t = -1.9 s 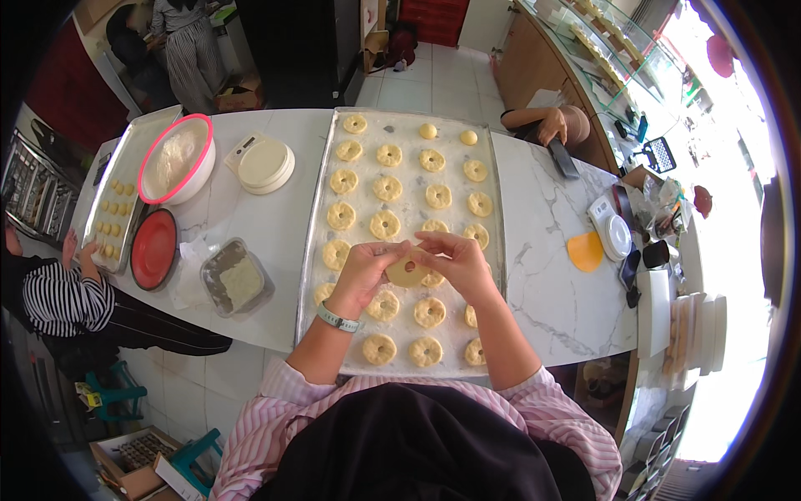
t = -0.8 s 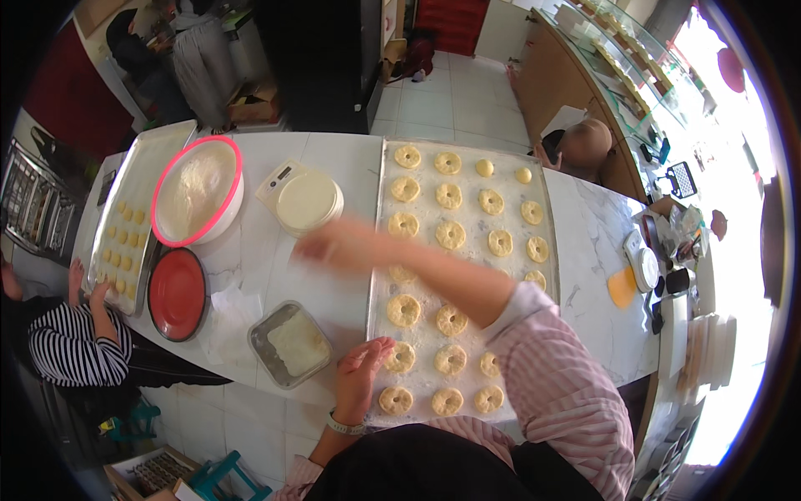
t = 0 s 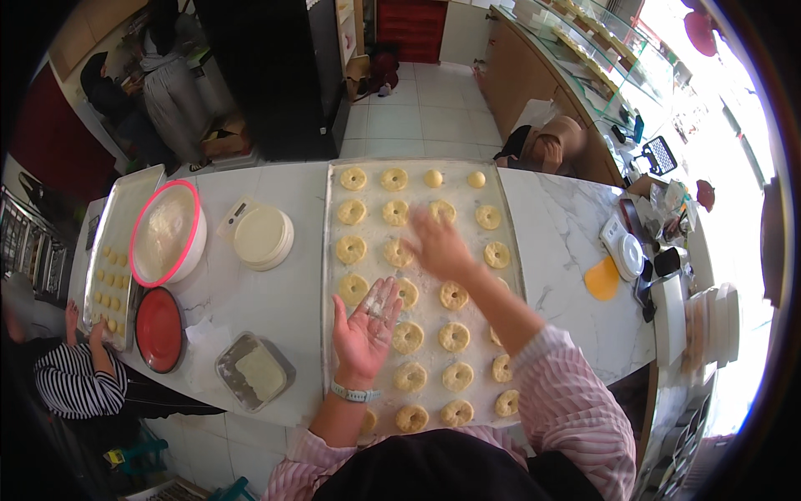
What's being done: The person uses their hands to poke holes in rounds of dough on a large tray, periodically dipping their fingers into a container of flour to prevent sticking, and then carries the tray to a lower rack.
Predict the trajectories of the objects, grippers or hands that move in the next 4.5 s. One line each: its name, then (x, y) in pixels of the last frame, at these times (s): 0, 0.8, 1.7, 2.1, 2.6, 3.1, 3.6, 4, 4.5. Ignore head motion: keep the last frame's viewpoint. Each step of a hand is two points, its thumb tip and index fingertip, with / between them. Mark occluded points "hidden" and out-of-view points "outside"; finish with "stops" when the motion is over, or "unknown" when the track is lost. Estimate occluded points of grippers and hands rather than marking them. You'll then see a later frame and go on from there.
pale dough round: (433, 179) (436, 179) (417, 298) (416, 325) (442, 336) (448, 345) (451, 347) (461, 351) (460, 348)
left hand: (334, 295)/(382, 281) (337, 327)/(361, 313) (392, 315)/(405, 310) (419, 318)/(425, 315) (432, 337)/(428, 319) (437, 337)/(439, 328) (440, 337)/(442, 331) (451, 341)/(454, 336) (448, 338)/(451, 336)
right hand: (404, 246)/(410, 215) (448, 182)/(439, 172) (407, 310)/(407, 299) (431, 343)/(431, 326) (449, 334)/(445, 316) (462, 339)/(456, 326) (468, 342)/(465, 327) stops

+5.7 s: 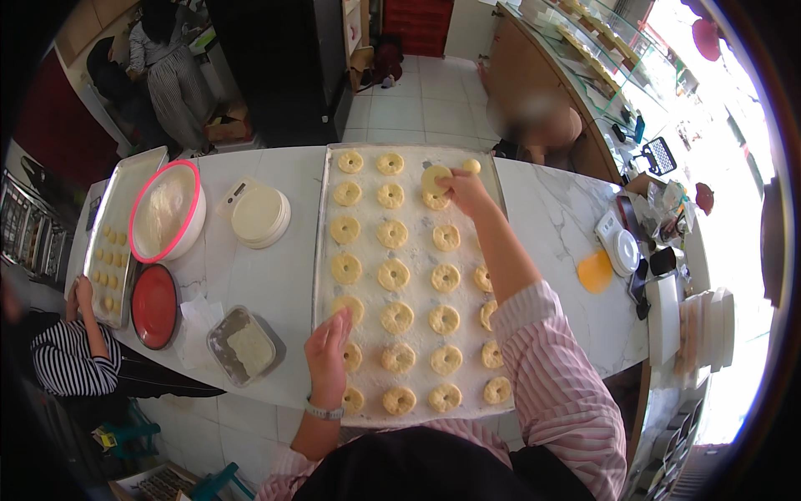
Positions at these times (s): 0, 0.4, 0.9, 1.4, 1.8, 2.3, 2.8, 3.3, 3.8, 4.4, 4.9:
pale dough round: (472, 165) (472, 165) (472, 165) (472, 165) (472, 165) (472, 165) (470, 169) (450, 217) (402, 378) (387, 478) (423, 498)
left hand: (335, 321)/(345, 311) (321, 344)/(327, 337) (305, 350)/(306, 342) (315, 265)/(370, 254) (353, 285)/(391, 277) (345, 298)/(371, 285) (343, 312)/(367, 300) (389, 317)/(404, 311) (390, 365)/(400, 355) (384, 454)/(383, 434) (414, 468)/(419, 457)
right hand: (437, 177)/(433, 171) (330, 193)/(319, 182) (250, 361)/(249, 356) (364, 309)/(362, 274) (457, 177)/(468, 156) (468, 174)/(470, 154) (474, 175)/(470, 170) (439, 224)/(439, 217) (402, 387)/(406, 369) (395, 452)/(395, 436) (434, 469)/(432, 454)

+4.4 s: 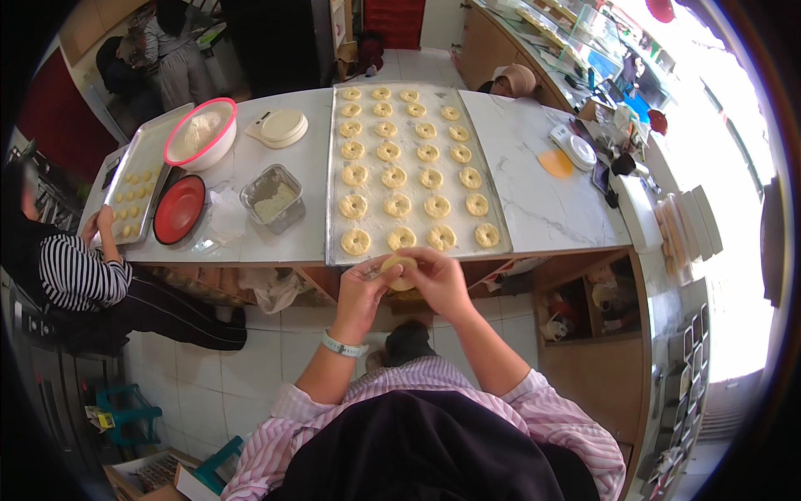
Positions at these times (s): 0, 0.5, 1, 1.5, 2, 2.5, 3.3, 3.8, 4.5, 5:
large metal baking tray: (409, 160) (409, 160) (409, 160) (409, 160) (409, 160) (409, 160) (394, 185) (397, 188) (396, 329) (317, 429)
pale dough ring: (382, 93) (382, 93) (382, 93) (382, 93) (382, 93) (382, 93) (378, 97) (382, 105) (447, 218) (303, 325)
pale dough round: (409, 95) (409, 95) (409, 95) (409, 95) (409, 95) (409, 95) (407, 100) (413, 109) (478, 243) (345, 335)
pale dough round: (399, 272) (439, 296) (465, 299) (423, 294) (399, 283) (426, 242) (440, 97) (458, 96) (527, 280) (394, 353)
left hand: (394, 268)/(391, 254) (424, 282)/(427, 277) (445, 284)/(450, 282) (410, 277)/(417, 278) (392, 264)/(400, 270) (419, 221)/(426, 233) (418, 300)/(418, 307) (415, 294)/(418, 297) (321, 448)/(330, 438) outside
right hand: (404, 267)/(402, 252) (443, 282)/(438, 270) (468, 286)/(461, 276) (437, 282)/(432, 270) (416, 277)/(410, 263) (432, 238)/(425, 228) (445, 95)/(443, 91) (478, 170)/(483, 157) (487, 220)/(488, 222) (335, 309)/(336, 307)

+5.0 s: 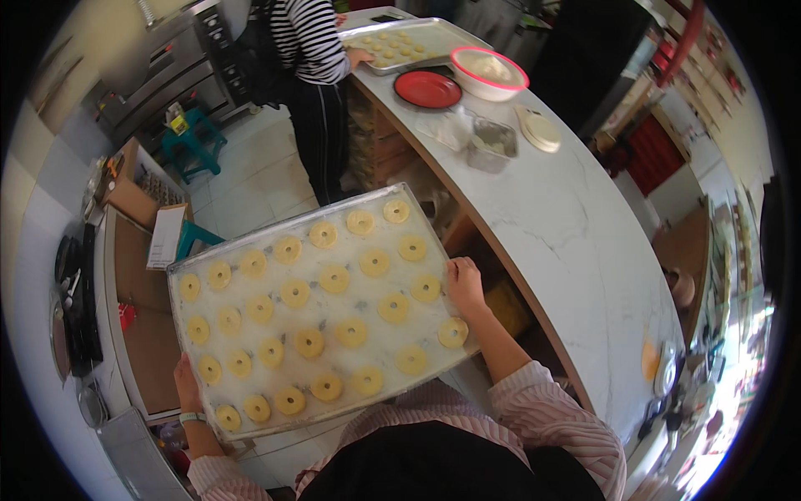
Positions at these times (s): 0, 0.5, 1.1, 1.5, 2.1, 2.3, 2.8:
large metal baking tray: (319, 311) (315, 238) (354, 226) (390, 206) (414, 202) (417, 199) (424, 190)
pale dough ring: (412, 248) (392, 185) (411, 179) hidden hidden hidden hidden
pale dough round: (425, 288) (404, 212) (427, 205) hidden hidden hidden hidden
pale dough round: (453, 333) (423, 235) (431, 222) hidden hidden hidden hidden
left hand: (185, 353)/(198, 351) (218, 273)/(225, 277) (281, 261)/(290, 264) (323, 236)/(332, 241) (375, 212)/(384, 216) (386, 206)/(395, 211) (414, 190)/(419, 199)
right hand: (451, 264)/(450, 265) (421, 192)/(423, 197) (432, 179)/(439, 179) (389, 225)/(389, 216) (414, 229)/(412, 224) (425, 233)/(423, 225) (444, 297)/(436, 293)

